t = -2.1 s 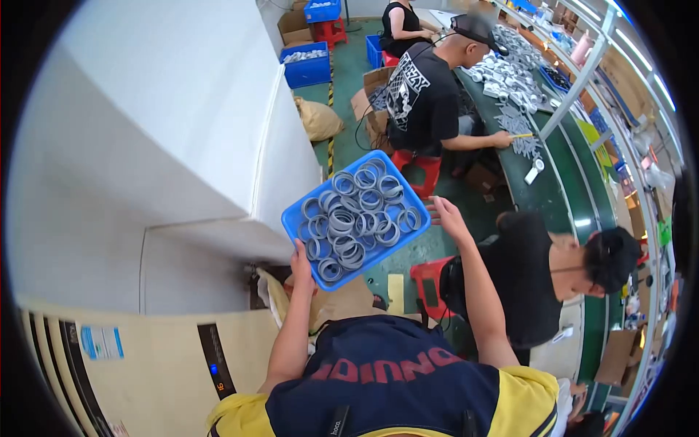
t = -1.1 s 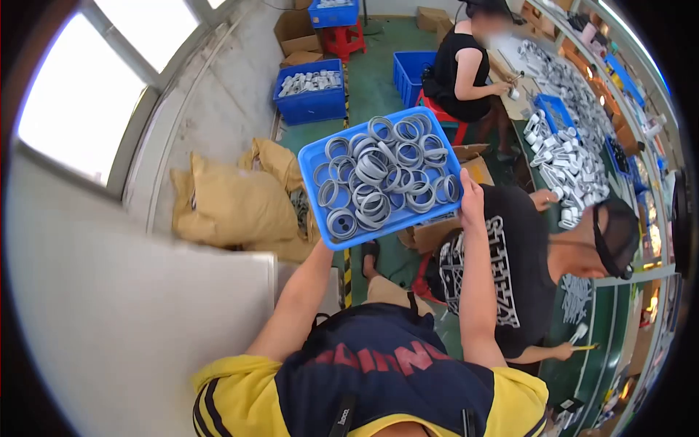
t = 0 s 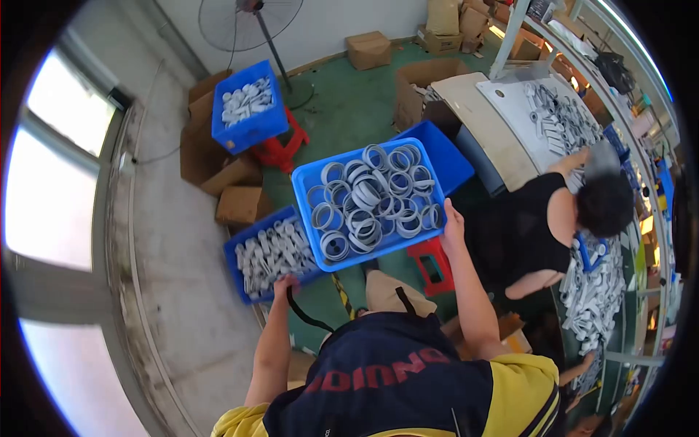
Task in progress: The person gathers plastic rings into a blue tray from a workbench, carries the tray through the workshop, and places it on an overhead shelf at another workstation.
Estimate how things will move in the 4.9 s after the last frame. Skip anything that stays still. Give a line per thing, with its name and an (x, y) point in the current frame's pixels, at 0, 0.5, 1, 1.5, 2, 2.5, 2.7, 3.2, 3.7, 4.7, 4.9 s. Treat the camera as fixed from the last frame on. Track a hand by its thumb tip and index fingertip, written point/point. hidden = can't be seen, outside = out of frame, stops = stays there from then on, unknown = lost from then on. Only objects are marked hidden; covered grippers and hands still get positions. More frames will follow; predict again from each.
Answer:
blue tray of gray rings: (369, 203) (398, 73) (409, 33) (428, 9) (478, 18) (522, 38) (538, 50) (565, 79) (588, 102) (602, 118) (607, 122)
left hand: (288, 275)/(292, 276) (297, 211)/(296, 214) (339, 48)/(337, 52) (367, 32)/(364, 36) (416, 21)/(414, 21) (474, 27)/(474, 27) (483, 34)/(482, 34) (554, 67)/(553, 69) (595, 100)/(591, 103) (611, 130)/(607, 129) (615, 132)/(612, 132)
right hand: (448, 200)/(436, 204) (449, 77)/(441, 80) (441, 41)/(435, 44) (454, 19)/(449, 20) (493, 27)/(490, 29) (530, 47)/(528, 48) (543, 58)/(541, 58) (563, 80)/(563, 82) (581, 96)/(580, 99) (593, 100)/(592, 105) (599, 108)/(598, 112)

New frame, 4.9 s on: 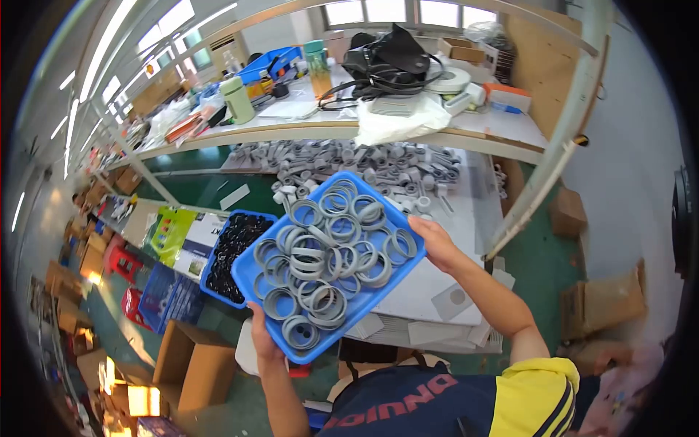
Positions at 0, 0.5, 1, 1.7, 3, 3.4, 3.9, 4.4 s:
blue tray of gray rings: (328, 265) (241, 253) (212, 246) (212, 255) (228, 287) (242, 291) (247, 264) (263, 262)
stack of white sheets: (289, 109) (289, 109) (289, 109) (286, 108) (160, 203) hidden hidden hidden
left hand: (250, 302)/(273, 287) (184, 299)/(201, 282) (164, 289)/(178, 274) (169, 300)/(182, 285) (180, 297)/(194, 287) (156, 232)/(167, 226) (199, 289)/(219, 277) (205, 281)/(228, 271)
right hand: (409, 221)/(396, 226) (318, 76)/(330, 66) (307, 84)/(344, 60) (283, 117)/(308, 100) (154, 200)/(155, 198) (151, 214)/(152, 213) (237, 135)/(251, 134) (392, 100)/(416, 111)

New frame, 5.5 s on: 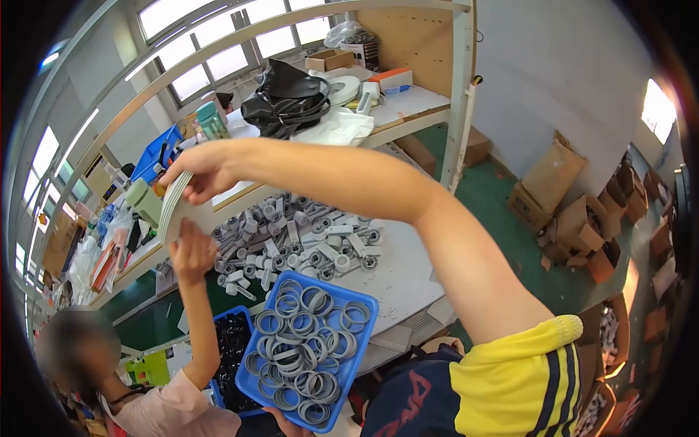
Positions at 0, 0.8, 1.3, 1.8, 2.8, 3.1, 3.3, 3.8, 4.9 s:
blue tray of gray rings: (307, 350) (302, 340) (302, 333) (315, 318) (308, 320) (309, 317) (317, 337) (315, 335) (322, 340)
stack of gray sheets: (173, 205) hidden hidden hidden hidden (185, 380) stops
small white handheld fan: (367, 96) (370, 89) (421, 78) (413, 89) stops
black handbag: (284, 101) (284, 101) (284, 101) (284, 101) (280, 66) (272, 64) (282, 104) stops
white bag of cleanroom wipers: (336, 130) (336, 130) (336, 130) (336, 130) (336, 130) (336, 130) (336, 130) (314, 140) (314, 134)
left hand: (198, 236)/(192, 229) (195, 273)/(195, 266) (209, 241)/(213, 231) (292, 178)/(309, 162) (274, 148)/(277, 137) (240, 319)/(241, 298) (288, 400)/(293, 379) (283, 399)/(289, 378) (287, 403)/(295, 383)
right hand: (164, 185)/(172, 191) (354, 107)/(369, 88) (419, 80)/(428, 74) (356, 87)/(364, 77) (290, 43)/(288, 31) (291, 48)/(286, 32) (286, 89)/(282, 75) (335, 161)/(314, 141) (354, 124)/(339, 111)

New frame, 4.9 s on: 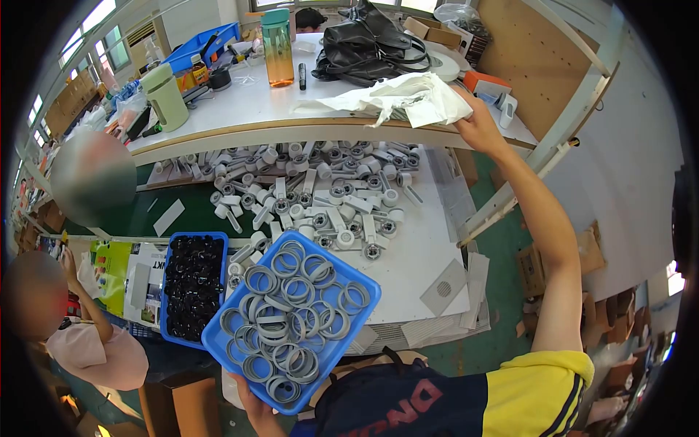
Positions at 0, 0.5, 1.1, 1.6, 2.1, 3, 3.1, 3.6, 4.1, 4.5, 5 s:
blue tray of gray rings: (292, 320) (282, 328) (227, 360) (208, 356) (203, 347) (194, 330) (193, 328) (186, 325) (159, 210) (175, 168) (214, 124)
teal and orange water bottle: (278, 48) (278, 48) (278, 48) (278, 48) (278, 48) (278, 48) (278, 48) (278, 48) (278, 48) (278, 47) (343, 37)
white bag of cleanroom wipers: (399, 101) (288, 86) (40, 260) hidden hidden hidden hidden hidden hidden hidden hidden
left hand: (229, 372)/(244, 352) (231, 376)/(246, 357) (206, 403)/(216, 382) (186, 404)/(195, 385) unknown
right hand: (446, 114)/(437, 90) (377, 64)/(369, 62) (86, 173)/(91, 161) (74, 233)/(75, 214) (195, 99)/(217, 70) (149, 117)/(172, 87) (145, 115)/(162, 89) (153, 136)/(150, 132) (256, 25)/outside (267, 57)/(299, 26) (332, 47)/(351, 23)

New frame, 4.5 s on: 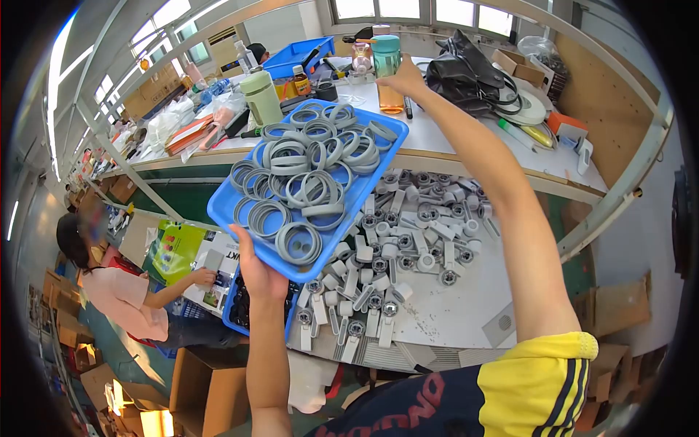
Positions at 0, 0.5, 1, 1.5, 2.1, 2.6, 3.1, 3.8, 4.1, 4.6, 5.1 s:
blue tray of gray rings: (308, 182) (344, 147) (357, 132) (359, 117) (358, 119) (361, 122) (361, 122) hidden hidden hidden hidden
teal and orange water bottle: (389, 74) (455, 79) (459, 94) (451, 93) (439, 92) (441, 96) (441, 96) hidden hidden hidden hidden
left hand: (235, 225)/(261, 203) (281, 175)/(303, 161) (315, 152)/(324, 150) (328, 128)/(318, 160) (348, 134)/(319, 149) (370, 289)/(362, 278) (376, 375)/(376, 367) unknown
right hand: (377, 82)/(405, 54) (445, 87)/(459, 63) (449, 102)/(467, 79) (441, 99)/(460, 77) (425, 96)/(451, 73) (358, 347)/(332, 342) unknown

